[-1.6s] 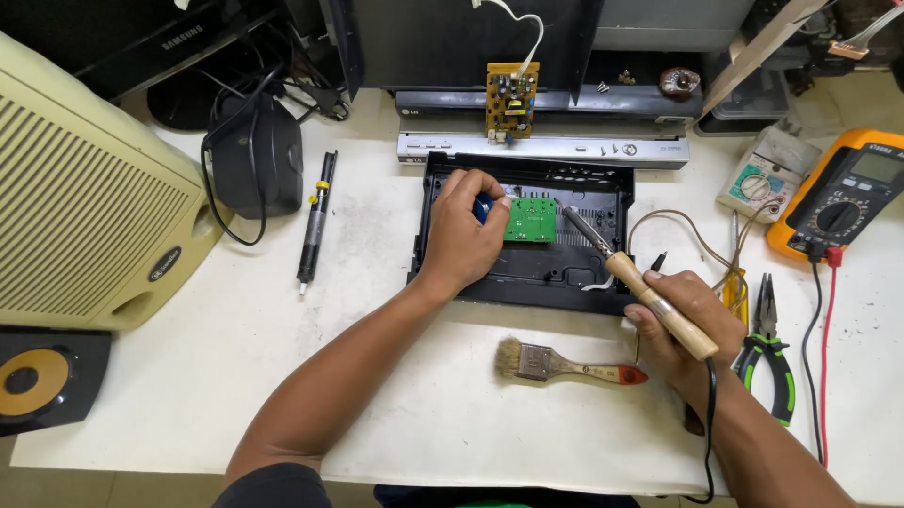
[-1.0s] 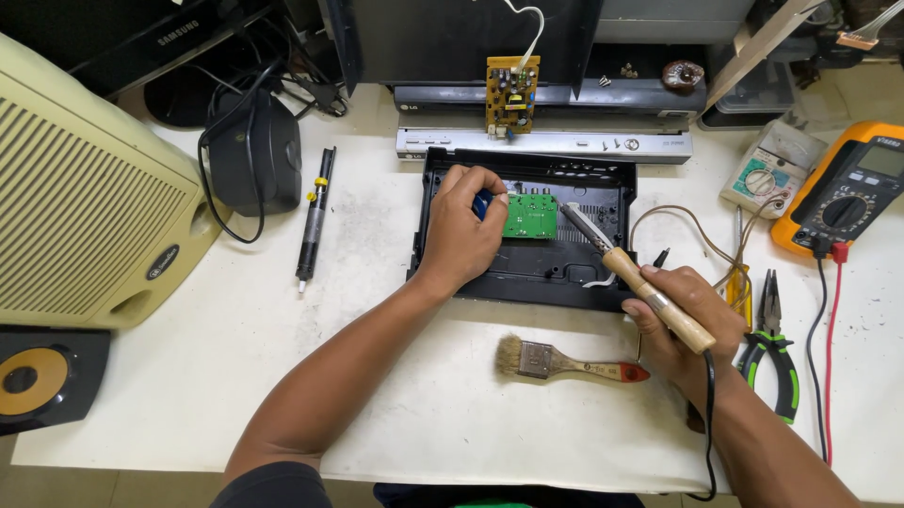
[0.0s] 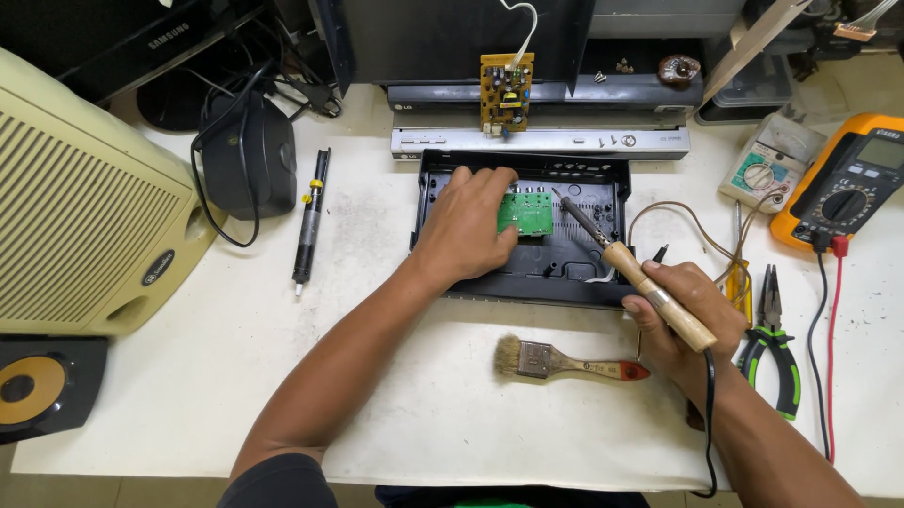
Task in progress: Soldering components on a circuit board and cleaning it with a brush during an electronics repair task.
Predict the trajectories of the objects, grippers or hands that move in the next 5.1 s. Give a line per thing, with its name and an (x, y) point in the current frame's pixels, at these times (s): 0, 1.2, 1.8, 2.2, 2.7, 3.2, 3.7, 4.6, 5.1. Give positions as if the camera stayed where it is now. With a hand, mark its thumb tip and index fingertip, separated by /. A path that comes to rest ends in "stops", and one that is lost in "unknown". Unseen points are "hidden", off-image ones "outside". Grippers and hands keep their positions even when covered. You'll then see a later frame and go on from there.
wooden-handled soldering iron: (636, 272) (647, 271) (656, 209) (642, 222) (634, 225) (629, 225) stops
small green circuit board: (523, 213) (521, 187) stops
small blue solder spool: hidden (494, 194) (492, 171) hidden hidden hidden hidden hidden hidden
left hand: (511, 226)/(513, 177) (519, 201)/(508, 163) (496, 167)/(496, 166) (504, 166)/(501, 164) stops
right hand: (630, 299)/(648, 266) (641, 297)/(658, 264) (668, 222)/(666, 200) (659, 237)/(658, 214) (646, 242)/(649, 218) (640, 242)/(644, 220) stops

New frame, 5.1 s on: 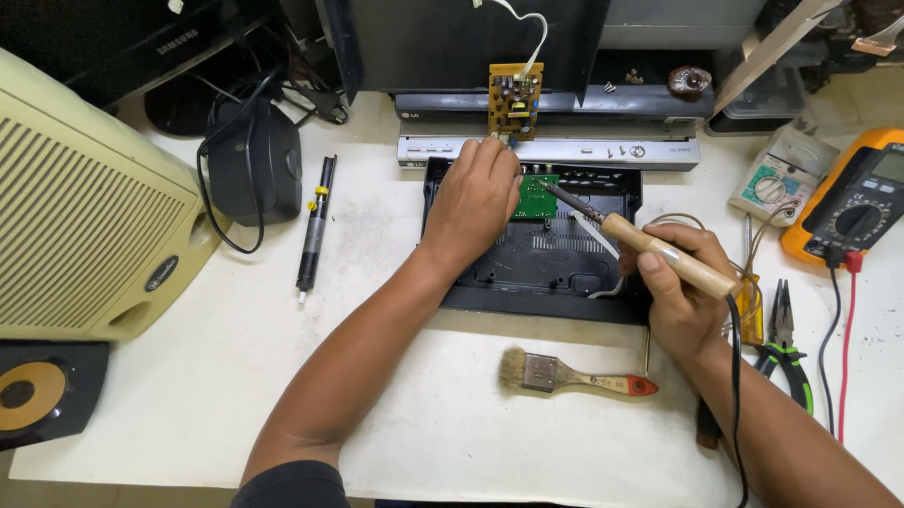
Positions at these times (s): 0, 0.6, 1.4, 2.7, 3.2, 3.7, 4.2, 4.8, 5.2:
wooden-handled soldering iron: (636, 238) (637, 237) (637, 238) (639, 241) (625, 252) (615, 259) stops
left hand: (515, 175)/(512, 172) (516, 175)/(513, 172) (516, 177)/(513, 171) (508, 188)/(512, 177) stops
right hand: (648, 255)/(651, 233) (647, 255)/(651, 234) (646, 255)/(650, 235) (653, 260)/(654, 236) (648, 260)/(652, 240) (618, 273)/(629, 252) stops

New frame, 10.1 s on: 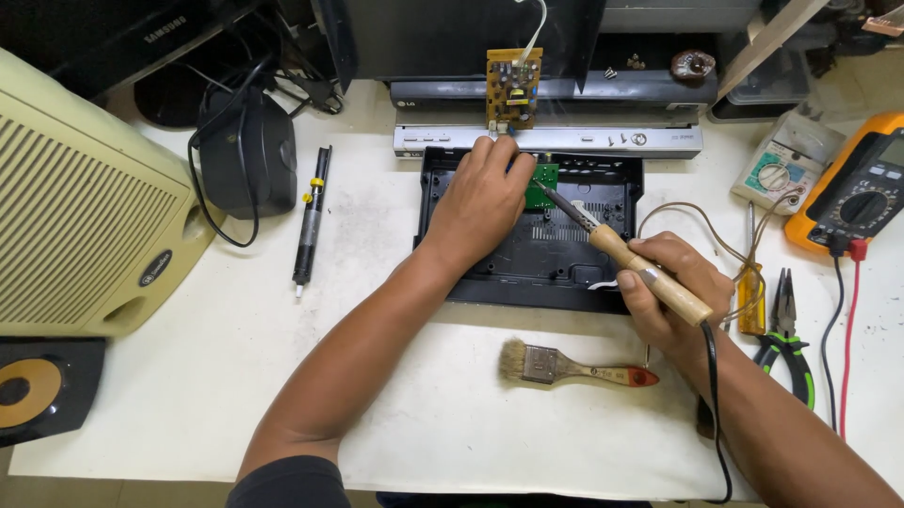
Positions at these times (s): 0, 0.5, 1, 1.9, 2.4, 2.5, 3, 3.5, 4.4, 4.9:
left hand: (511, 179)/(523, 172) (512, 179)/(522, 172) (512, 179)/(524, 171) (512, 179)/(522, 170) (509, 167)/(517, 163) (505, 171)/(516, 164) (496, 181)/(516, 165) (502, 179)/(519, 166) (505, 178)/(513, 176) (483, 185)/(510, 162)

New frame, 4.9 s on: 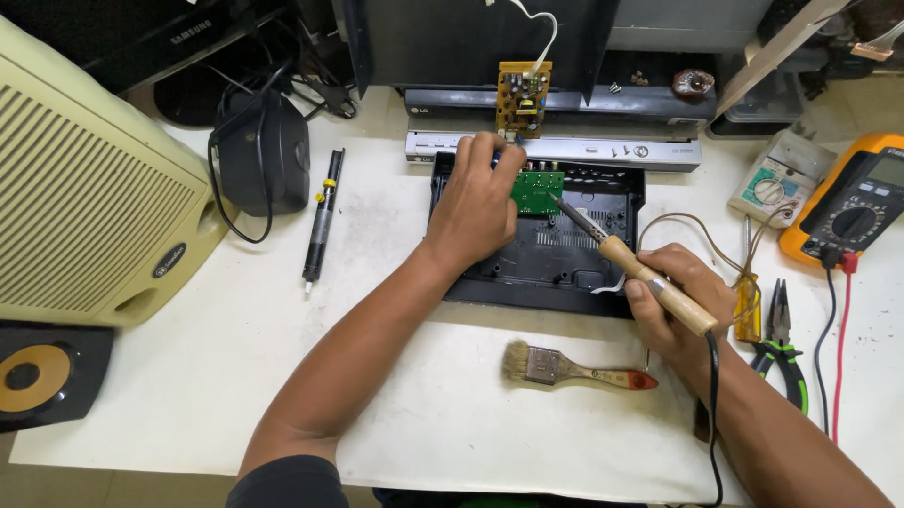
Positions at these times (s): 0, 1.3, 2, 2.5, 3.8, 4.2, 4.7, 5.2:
small blue solder spool: (496, 161) (507, 169) (516, 152) (517, 150) (525, 165) stops
left hand: (492, 190)/(519, 169) (513, 180)/(522, 181) (520, 171)/(530, 166) (522, 168)/(532, 160) (527, 175)/(535, 175) stops

